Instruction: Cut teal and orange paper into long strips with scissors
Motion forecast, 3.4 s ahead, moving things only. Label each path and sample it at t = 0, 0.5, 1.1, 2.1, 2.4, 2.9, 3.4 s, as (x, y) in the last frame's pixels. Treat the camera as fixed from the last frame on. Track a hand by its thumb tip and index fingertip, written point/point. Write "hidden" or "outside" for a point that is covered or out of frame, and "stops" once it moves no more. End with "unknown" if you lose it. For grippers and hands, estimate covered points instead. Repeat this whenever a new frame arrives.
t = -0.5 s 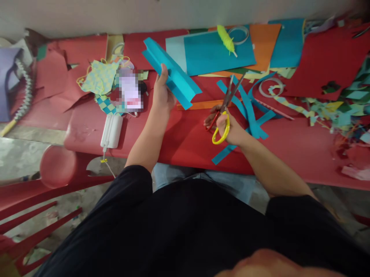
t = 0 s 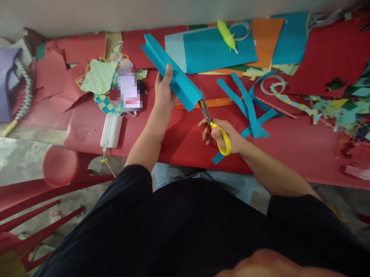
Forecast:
yellow and red handled scissors: (210, 125) (212, 122) (214, 117) (218, 118) (218, 116) stops
creased teal paper sheet: (172, 72) (179, 71) (180, 66) (192, 67) (193, 67) (192, 69) (201, 75)
left hand: (167, 62)/(182, 68) (183, 71)/(173, 58) (186, 71)/(174, 56) (194, 79)/(187, 59) (196, 80)/(187, 60) (200, 78)/(189, 62) (207, 90)/(202, 72)
right hand: (211, 129)/(200, 128) (213, 127)/(201, 123) (209, 120)/(208, 127) (221, 122)/(210, 132) (218, 120)/(214, 132) (216, 123)/(211, 129) (220, 121)/(210, 125)

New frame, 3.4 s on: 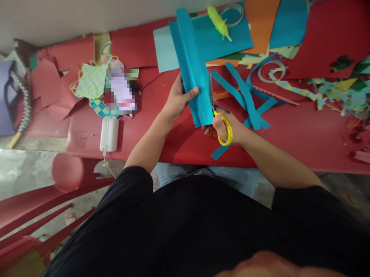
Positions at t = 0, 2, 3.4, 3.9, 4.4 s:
creased teal paper sheet: (192, 69) (198, 83) (196, 85) (199, 91) (202, 94)
left hand: (199, 85)/(193, 66) (202, 96)/(204, 84) (202, 94)/(203, 88) (200, 82)/(200, 82) (205, 89)/(204, 87)

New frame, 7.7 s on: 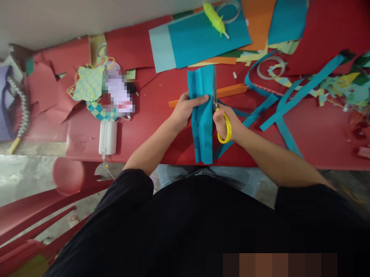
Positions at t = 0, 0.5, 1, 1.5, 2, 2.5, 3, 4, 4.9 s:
yellow and red handled scissors: (216, 105) (213, 105) (215, 106) (214, 105) (218, 102) (338, 62) (249, 104) hidden (251, 121)
creased teal paper sheet: (202, 114) (200, 115) (204, 120) (205, 120) (197, 117) (190, 124) (190, 119) (185, 108) (188, 123)
left hand: (210, 93)/(209, 95) (205, 88)/(204, 92) (206, 88)/(201, 90) (206, 91)/(202, 93) (193, 82)/(192, 86) (195, 86)/(194, 90) (188, 86)/(188, 89) (172, 75)/(174, 77) unknown
right hand: (213, 111)/(213, 118) (208, 110)/(214, 119) (207, 114)/(206, 119) (209, 111)/(215, 120) (209, 106)/(211, 113) (297, 83)/(326, 73) (240, 114)/(251, 104) unknown

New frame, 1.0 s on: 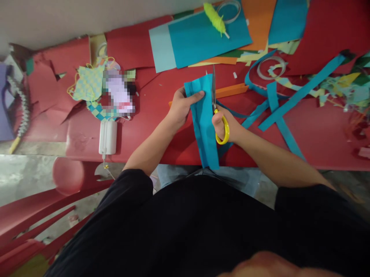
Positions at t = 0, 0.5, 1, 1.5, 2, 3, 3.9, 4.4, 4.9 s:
yellow and red handled scissors: (215, 106) (214, 105) (218, 102) (339, 62) (249, 104) hidden (251, 121) (250, 119) (228, 131)
creased teal paper sheet: (204, 120) (205, 121) (197, 117) (190, 124) (190, 120) (185, 108) (188, 123) (189, 133) (195, 131)
teal paper strip: hidden hidden (220, 99) (220, 99) (220, 99) (220, 99) (220, 99) (220, 99) (212, 112)
left hand: (206, 88)/(201, 90) (206, 91)/(202, 93) (193, 82)/(192, 86) (196, 86)/(194, 90) (188, 86)/(188, 89) (172, 75)/(174, 77) unknown
right hand: (207, 114)/(206, 119) (209, 111)/(215, 120) (209, 106)/(211, 113) (297, 83)/(326, 73) (240, 114)/(251, 104) unknown

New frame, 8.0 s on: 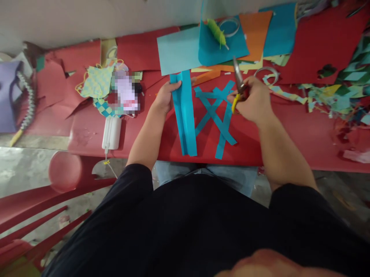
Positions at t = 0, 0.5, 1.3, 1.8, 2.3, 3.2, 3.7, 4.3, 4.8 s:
yellow and red handled scissors: (240, 88) (259, 81) (234, 92) (221, 96) (220, 102) (219, 112) (216, 117) stops
creased teal paper sheet: (184, 113) (190, 122) (179, 111) (201, 115) (191, 100) (171, 67) (178, 68) (183, 64) (183, 66)
thin pink pen: hidden hidden (213, 103) (222, 92) (224, 89) stops
long teal paper strip: (223, 95) (238, 96) (244, 93) stops
left hand: (183, 79)/(191, 82) (194, 87)/(201, 91) (175, 74)/(181, 79) (201, 84)/(201, 88) unknown
right hand: (228, 100)/(235, 89) (262, 89)/(269, 79) (231, 98)/(233, 87) (204, 107)/(219, 101) unknown

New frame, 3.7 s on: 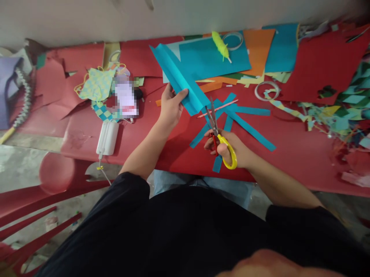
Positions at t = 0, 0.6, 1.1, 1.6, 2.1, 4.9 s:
creased teal paper sheet: (180, 78) (185, 75) (186, 77) (185, 74) (193, 75) (206, 87)
left hand: (188, 84)/(180, 75) (201, 93)/(183, 73) (199, 93)/(174, 73) (195, 95)/(172, 73) (201, 101)/(179, 75) (211, 111)/(204, 93)
right hand: (216, 147)/(207, 139) (214, 138)/(208, 136) (210, 134)/(209, 137) (212, 137)/(209, 138) (220, 141)/(209, 138) (212, 142)/(211, 137)

